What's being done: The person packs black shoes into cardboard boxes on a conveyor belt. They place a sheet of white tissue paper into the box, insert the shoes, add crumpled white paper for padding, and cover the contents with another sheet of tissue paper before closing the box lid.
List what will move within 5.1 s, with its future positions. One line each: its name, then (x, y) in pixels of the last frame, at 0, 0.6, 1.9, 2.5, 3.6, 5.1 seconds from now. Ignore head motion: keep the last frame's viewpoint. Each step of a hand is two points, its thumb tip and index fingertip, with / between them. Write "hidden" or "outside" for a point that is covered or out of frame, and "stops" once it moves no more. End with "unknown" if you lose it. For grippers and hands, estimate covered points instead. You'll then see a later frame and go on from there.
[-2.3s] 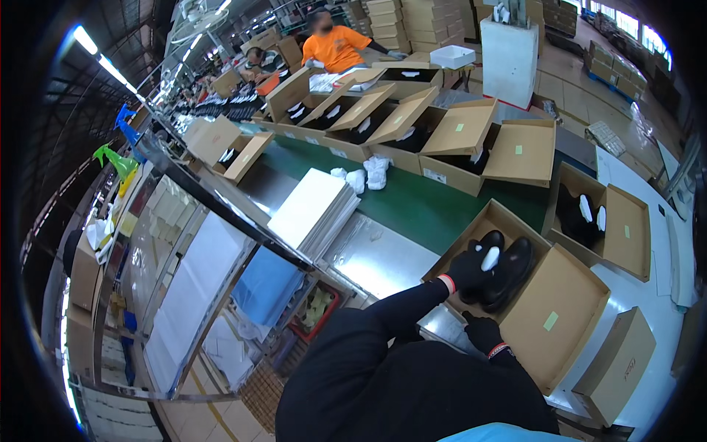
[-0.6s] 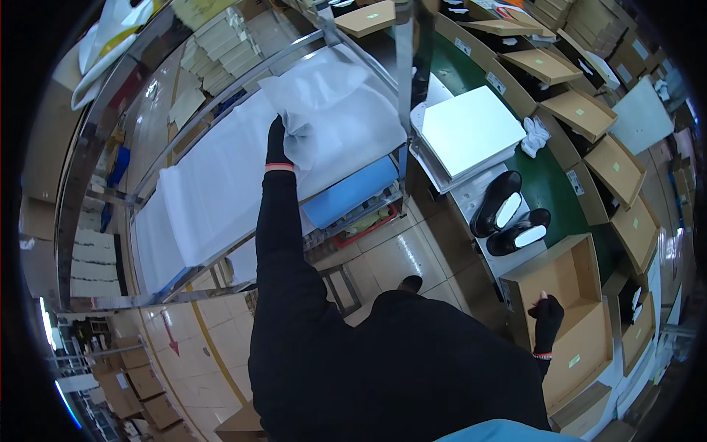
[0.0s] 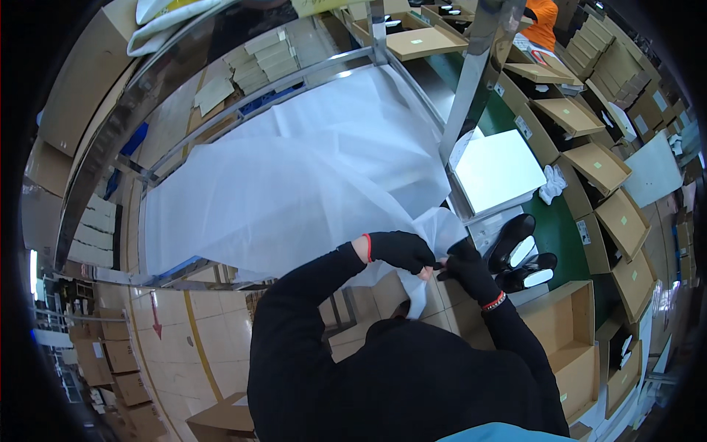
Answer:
large white tissue paper sheet: (331, 204) (345, 213) (526, 306) (503, 302) (512, 305) (572, 323)
left hand: (424, 278)/(426, 274) (304, 142)/(298, 135) (371, 57)/(390, 58) (401, 77)/(396, 62) (444, 165)/(450, 154) (598, 255)/(600, 249)
right hand: (447, 259)/(445, 244) (463, 282)/(464, 266) (600, 401)/(604, 393) (626, 388)/(625, 382) (631, 384)/(627, 376) outside

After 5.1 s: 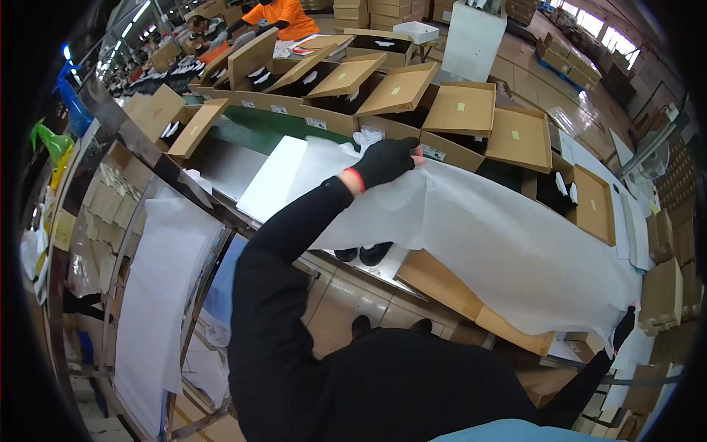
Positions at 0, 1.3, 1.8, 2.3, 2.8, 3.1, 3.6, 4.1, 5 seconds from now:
cardboard shoe box with hinged lid: (470, 301) (470, 301) (470, 301) (470, 301) (508, 304) (520, 302) (535, 280) stops
black ankle boot: (347, 252) (347, 252) (347, 252) (347, 252) (347, 252) (347, 252) (347, 252) (347, 252) (514, 271)
large white tissue paper sheet: (475, 232) (509, 268) (487, 252) (504, 268) (516, 270) (521, 282) (517, 277) (506, 283) (531, 299)
left hand: (420, 166)/(420, 159) (425, 205)/(416, 188) (382, 179)/(374, 160) (472, 256)/(474, 235) (467, 274)/(471, 254) (470, 278)/(469, 263) (472, 282)/(473, 263) (362, 258)/(346, 248) (479, 261)/(476, 244)
right hand: (637, 310)/(636, 307) (637, 291)/(653, 285) (505, 275)/(513, 245) (535, 267)/(539, 253) (505, 212)/(513, 198) (498, 280)/(514, 240) (491, 298)/(503, 264) (482, 307)/(501, 266) (540, 257)/(522, 256)

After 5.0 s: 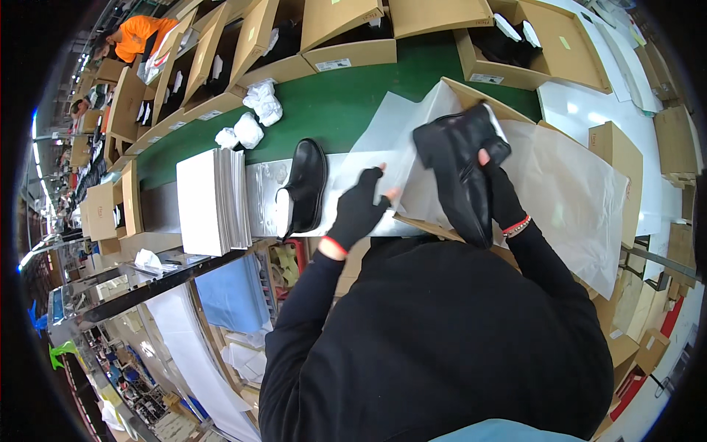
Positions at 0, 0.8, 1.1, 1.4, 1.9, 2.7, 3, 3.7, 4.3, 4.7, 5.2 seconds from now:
cardboard shoe box with hinged lid: (508, 177) (508, 177) (508, 177) (508, 177) (508, 177) (500, 187) (492, 187) (488, 179) (500, 189) stops
black ankle boot: (464, 166) (450, 148) (450, 148) (450, 148) (449, 144) (450, 149) (450, 142) (446, 149) (446, 149) (438, 143) (435, 149)
large white tissue paper sheet: (525, 188) (525, 188) (525, 188) (525, 188) (525, 188) (507, 192) (522, 175) (511, 205) (511, 205) (511, 205) (497, 199)
crumpled white paper wad: (249, 130) (249, 130) (253, 134) (258, 140) (437, 213) (426, 215) (425, 177) (408, 217) stops
left hand: (391, 192)/(382, 168) (292, 162)/(285, 145) (251, 144)/(242, 117) (262, 143)/(255, 124) (421, 214)/(433, 196) (413, 211)/(422, 200) (348, 195)/(351, 185) (328, 198)/(366, 202) (429, 229)/(427, 211) (388, 213)/(364, 203) (351, 186)/(352, 184)
right hand: (480, 152)/(458, 154) (472, 183)/(468, 179) (440, 226)/(450, 212) (427, 241)/(436, 225) (463, 173)/(451, 137) (447, 245)/(446, 216) (469, 216)/(465, 195) (444, 247)/(441, 233) (387, 250)/(375, 217) (473, 138)/(484, 137) (459, 165)/(478, 137)

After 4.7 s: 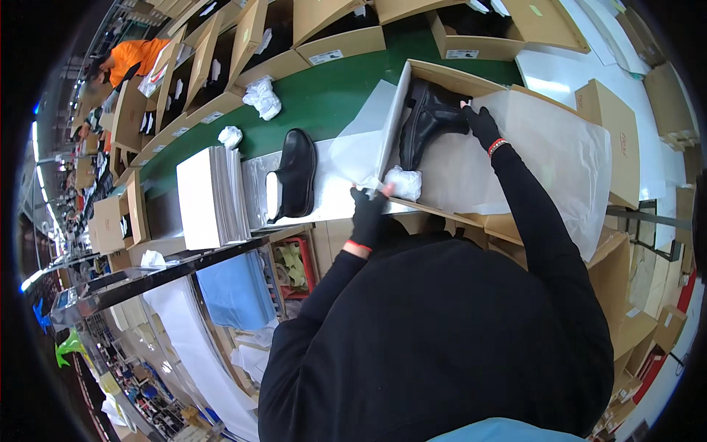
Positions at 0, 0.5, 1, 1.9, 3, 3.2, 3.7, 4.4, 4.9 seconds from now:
black ankle boot: (293, 176) (293, 176) (293, 176) (293, 176) (293, 176) (293, 176) (298, 173) (477, 163) (464, 152)
large white tissue paper sheet: (497, 160) (490, 160) (501, 152) (455, 146) (527, 165) stops
crumpled white paper wad: (230, 137) (230, 137) (230, 137) (230, 137) (230, 137) (230, 137) (230, 137) (230, 137) (243, 127)
stiff white divider sheet: (198, 199) (198, 199) (198, 199) (212, 196) (445, 143) (460, 144) (452, 117) stops
left hand: (384, 185)/(361, 181) (346, 163)/(348, 163) (458, 219)/(463, 197) (202, 198)/(185, 203) (423, 134)/(415, 103) (445, 140)/(429, 101) (303, 192)/(288, 159) (473, 180)/(473, 143) (265, 140)/(254, 128)
right hand: (461, 110)/(473, 109) (447, 129)/(463, 103) (385, 203)/(365, 164) (394, 176)/(382, 142) (508, 233)/(523, 219) (515, 222)/(526, 211) (508, 224)/(534, 179) (512, 221)/(542, 188) (438, 188)/(443, 158)

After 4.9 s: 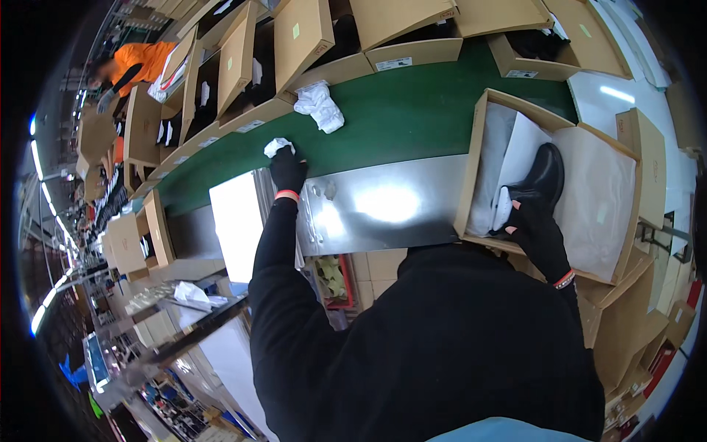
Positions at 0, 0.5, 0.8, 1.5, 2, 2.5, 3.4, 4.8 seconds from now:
cardboard shoe box with hinged lid: (547, 186) (547, 186) (547, 186) (547, 186) (547, 186) (514, 167) (521, 185) (537, 180)
black ankle boot: (532, 190) (538, 196) (538, 196) (538, 196) (538, 196) (492, 181) hidden hidden
large white tissue paper sheet: (580, 199) (580, 199) (580, 199) (580, 199) (569, 195) (535, 167) (489, 165) (496, 173)
crumpled white paper wad: (278, 148) (362, 157) (482, 220) (552, 136) (555, 137) (519, 115) hidden hidden
stiff white divider sheet: (519, 160) (519, 160) (519, 160) (519, 160) (519, 160) (485, 136) (476, 114) hidden
left hand: (306, 162)/(292, 149) (356, 164)/(351, 156) (474, 227)/(483, 192) (540, 141)/(545, 125) (500, 156)/(500, 124) (429, 149)/(426, 126) (431, 202)/(417, 172) (447, 200)/(444, 184)
right hand: (514, 231)/(520, 202) (444, 238)/(469, 177) (477, 233)/(501, 171) (560, 247)/(593, 224) (587, 227)/(605, 225) (569, 192)/(564, 187) (441, 246)/(452, 184) (608, 205)/(614, 202)

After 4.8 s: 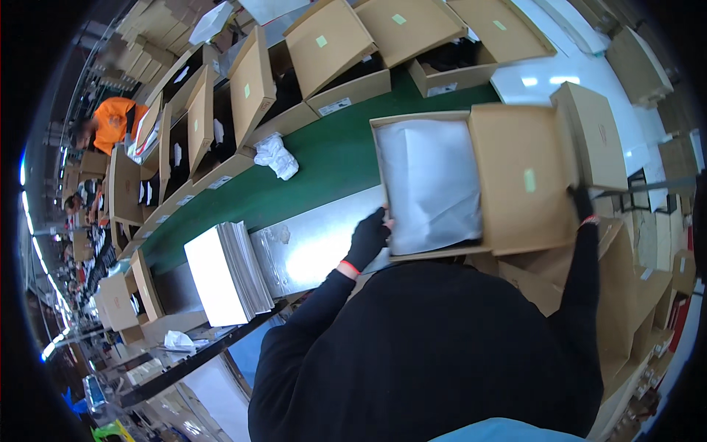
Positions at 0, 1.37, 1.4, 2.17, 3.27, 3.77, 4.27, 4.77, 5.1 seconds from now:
cardboard shoe box with hinged lid: (477, 182) (559, 120) (570, 111) (608, 130) (596, 117) stops
crumpled white paper wad: (284, 165) (284, 165) (284, 165) (284, 165) (284, 165) (278, 167) (234, 211) (243, 211) hidden
left hand: (389, 222)/(386, 208) (463, 141)/(442, 104) (476, 151)/(453, 109) (460, 214)/(446, 183) (382, 236)/(367, 219) (301, 179)/(290, 155) (259, 214)/(248, 197) (306, 159)/(292, 149) (273, 196)/(270, 194)
right hand: (563, 183)/(570, 178) (591, 209)/(573, 189) (602, 202)/(585, 181) (622, 171)/(620, 173) (508, 168)/(511, 169) (435, 236)/(437, 227) (383, 142)/(384, 119) (385, 99)/(385, 86) (398, 111)/(399, 96)

